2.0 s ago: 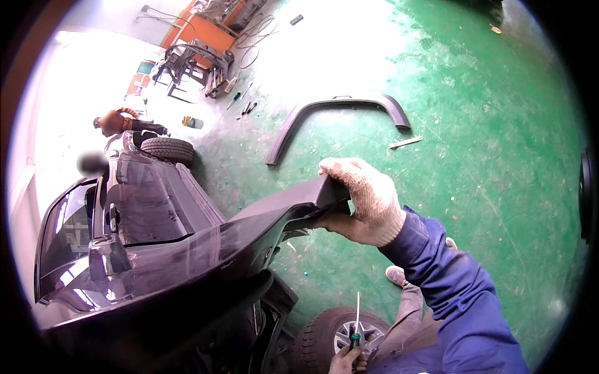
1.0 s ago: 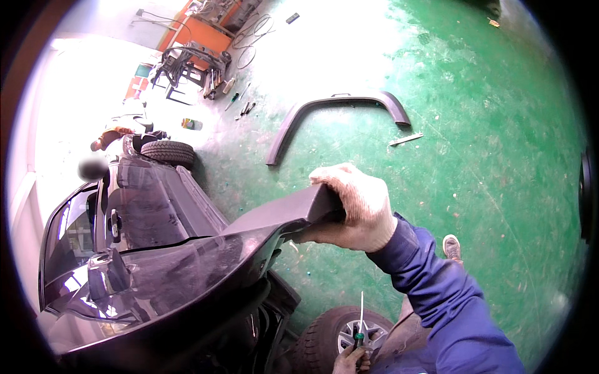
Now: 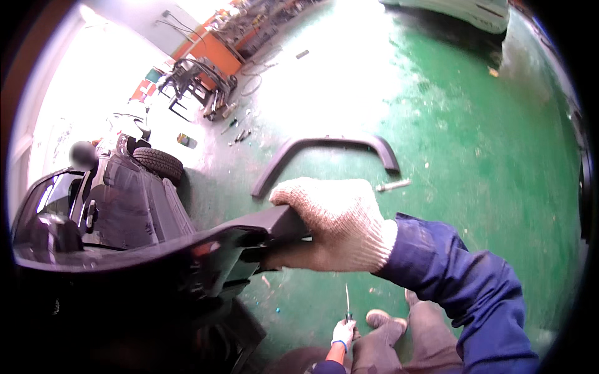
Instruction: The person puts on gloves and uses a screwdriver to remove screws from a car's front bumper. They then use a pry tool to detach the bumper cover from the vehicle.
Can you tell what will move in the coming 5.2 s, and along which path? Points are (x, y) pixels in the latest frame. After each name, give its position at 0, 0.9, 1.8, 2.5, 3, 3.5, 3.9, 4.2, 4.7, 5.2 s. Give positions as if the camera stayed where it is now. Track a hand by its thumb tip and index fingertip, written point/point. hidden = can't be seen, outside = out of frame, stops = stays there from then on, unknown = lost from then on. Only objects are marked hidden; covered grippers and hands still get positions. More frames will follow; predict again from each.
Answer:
green-handled screwdriver: (348, 310) (331, 275) stops
black car door: (131, 276) (177, 267) (165, 291) (169, 315) (176, 332) (127, 332) (113, 320) (114, 316) (126, 324) (159, 330)
dark gray plastic door trim: (267, 224) (283, 188) (278, 188) (268, 194) (261, 213) (276, 234) (282, 232) (283, 230) (276, 228) (263, 219)
left hand: (354, 320)/(353, 323) (297, 247)/(281, 253) (276, 225)/(263, 226) (261, 237)/(249, 223) (253, 248)/(250, 240) (266, 274)/(269, 275) (273, 269)/(270, 264) (275, 268)/(273, 264) (267, 268)/(265, 263) (256, 257)/(260, 249)
right hand: (279, 253)/(282, 201) (265, 229)/(270, 169) (286, 227)/(255, 152) (293, 215)/(253, 163) (301, 212)/(270, 183) (311, 239)/(279, 207) (313, 241)/(279, 206) (314, 243)/(280, 206) (311, 237)/(275, 204) (301, 229)/(269, 196)

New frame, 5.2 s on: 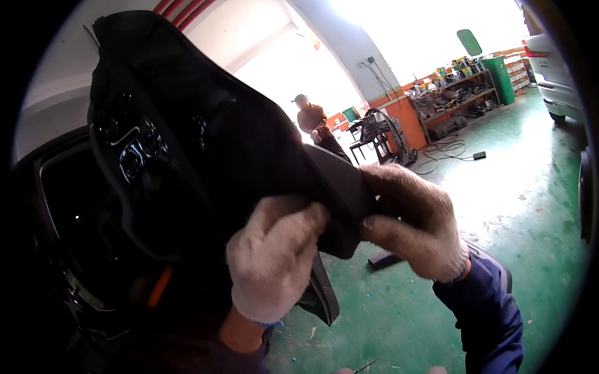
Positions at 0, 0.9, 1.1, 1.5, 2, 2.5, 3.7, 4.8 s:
black car door: (197, 168) (214, 186) (211, 184) (210, 186) (213, 188) (217, 194) (213, 191) (202, 169)
dark gray plastic door trim: (342, 192) (362, 170) (361, 171) (358, 160) (356, 157) (360, 158) (355, 166) (347, 189)
left hand: (313, 227)/(319, 212) (329, 201)/(331, 201) (326, 203)/(328, 200) (328, 199)/(323, 189) (331, 201)/(327, 187) (332, 198)/(328, 196) (321, 229)/(303, 185) (309, 235)/(309, 220)
right hand: (367, 228)/(360, 179) (350, 206)/(365, 169) (349, 204)/(370, 171) (355, 196)/(372, 160) (348, 194)/(366, 178) (365, 194)/(348, 189) (335, 204)/(379, 170) (356, 266)/(364, 235)

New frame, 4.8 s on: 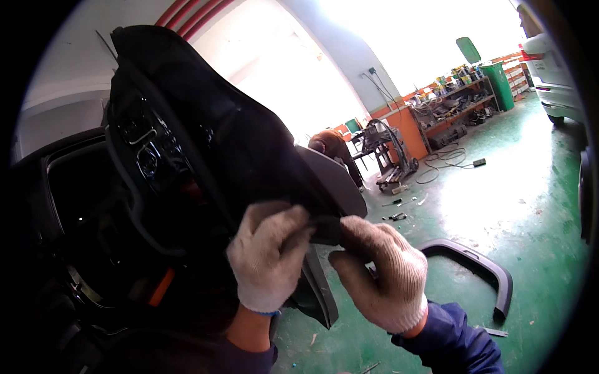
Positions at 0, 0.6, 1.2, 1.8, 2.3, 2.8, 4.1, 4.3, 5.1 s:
black car door: (211, 168) (194, 183) (203, 177) (230, 167) (247, 155) (247, 157) (243, 161) (239, 160) (261, 226)
dark gray plastic door trim: (335, 187) (339, 234) (347, 224) (366, 164) (381, 150) (366, 152) (364, 156) (359, 158) (317, 272)
left hand: (303, 229)/(301, 214) (299, 245)/(295, 231) (306, 235)/(307, 224) (321, 207)/(317, 190) (323, 199)/(318, 196) (320, 194)/(316, 192) (294, 214)/(289, 177) (294, 256)/(277, 220) (302, 347)/(302, 342)
right hand: (344, 257)/(348, 226) (339, 273)/(335, 261) (350, 274)/(346, 254) (338, 205)/(350, 188) (337, 196)/(361, 176) (339, 196)/(364, 154) (334, 204)/(353, 173) (319, 203)/(345, 172) (378, 223)/(382, 206)

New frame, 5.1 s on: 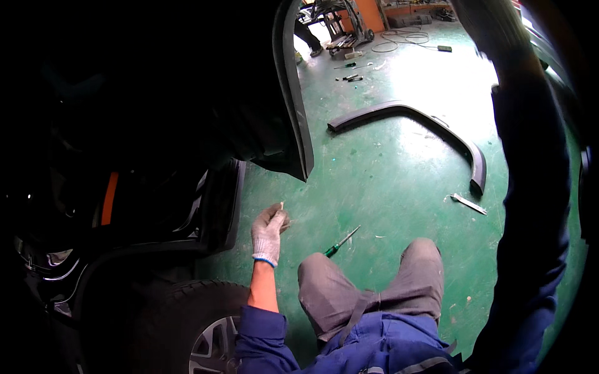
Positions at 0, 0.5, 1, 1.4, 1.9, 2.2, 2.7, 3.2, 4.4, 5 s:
green-handled screwdriver: (341, 243) (341, 243) (341, 243) (342, 249) (359, 230) (361, 228) (365, 235) (356, 233) (364, 239) (365, 243)
black car door: (206, 65) (280, 131) (280, 131) (280, 131) (280, 131) (272, 134) (269, 122) (243, 109) (262, 135) (274, 142)
dark gray plastic door trim: (292, 93) (304, 145) (304, 145) (304, 145) (304, 145) (304, 145) (304, 145) (296, 129) (306, 160) (302, 159)
left hand: (279, 215)/(276, 210) (294, 201)/(285, 194) (309, 251)/(305, 242) (337, 266)/(331, 259) (338, 229)/(332, 218) (309, 184)/(290, 171) (309, 175)/(295, 161) (305, 180)/(285, 162) (291, 177)/(287, 169) (291, 176)/(291, 167)
right hand: outside (400, 222)/(403, 213) (372, 253)/(375, 247) (353, 267)/(361, 269) (355, 241)/(360, 247) (359, 238)/(369, 240) (367, 245)/(378, 242) (363, 246)/(370, 242) (372, 249)/(378, 246) (374, 254)/(381, 250)

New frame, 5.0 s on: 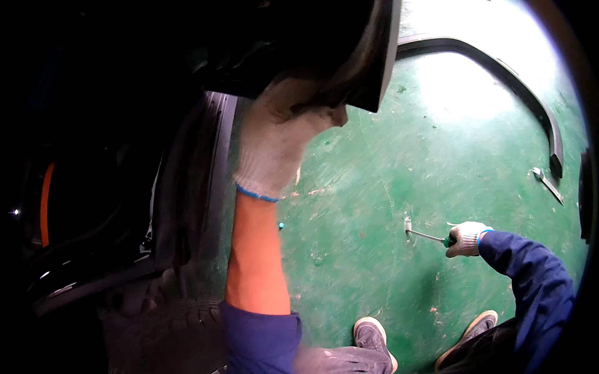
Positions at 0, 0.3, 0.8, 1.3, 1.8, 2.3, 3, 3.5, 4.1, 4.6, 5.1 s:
green-handled screwdriver: (442, 240) (443, 242) (433, 265) stops
metal pry tool: (548, 185) (548, 185) (548, 185) (548, 185) (548, 185) (548, 185) (540, 195) (516, 166) (498, 194) (411, 168) (356, 133)
black car door: (281, 37) (278, 26) (272, 2) (287, 4) (281, 10) (305, 39) outside outside outside outside outside
dark gray plastic door trim: (386, 51) (389, 38) outside outside outside (393, 51) outside outside hidden outside outside
left hand: (332, 115)/(329, 92) (345, 122)/(335, 106) (373, 116)/(333, 79) (378, 106)/(340, 64) (382, 117)/(352, 86) (352, 105)/(323, 68) (375, 105)/(316, 84) (386, 91)/(342, 56) (377, 66)/(356, 52) (336, 75)/(337, 68) (326, 71)/(317, 69)
right hand: (450, 256)/(457, 247) (455, 259)/(456, 248) (464, 248)/(461, 236) (462, 157)/(458, 134) (454, 127)/(440, 85) (547, 214)/(551, 200) (539, 188)/(538, 180) (516, 177)/(515, 169) (497, 207)/(481, 183) (431, 181)/(408, 148) (367, 123)/(345, 135)

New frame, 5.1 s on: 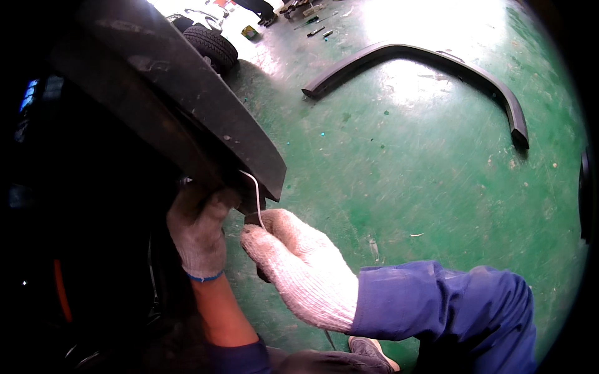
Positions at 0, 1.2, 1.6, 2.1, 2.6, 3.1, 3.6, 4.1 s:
metal pry tool: (262, 223) (245, 187) (246, 180) (275, 228) (271, 202) (282, 232) (269, 226) (269, 225)
black car door: (112, 126) (101, 142) (94, 141) (109, 151) (120, 146) (123, 151) (122, 140) (125, 136)
dark gray plastic door trim: (197, 89) (174, 88) (168, 80) (189, 100) (204, 94) (204, 113) (218, 110) (214, 102)
left hand: (225, 193)/(226, 181) (227, 195)/(220, 176) (225, 196)/(221, 176) (219, 197)/(223, 179) (243, 182)/(221, 163) (223, 175)/(213, 159) (227, 181)/(214, 159) (225, 181)/(217, 161)
right hand: (249, 233)/(251, 230) (281, 244)/(285, 232) (285, 222)/(286, 209) (272, 252)/(285, 238) (268, 254)/(275, 219) (282, 266)/(291, 239) (263, 246)/(275, 234) (258, 247)/(274, 239)

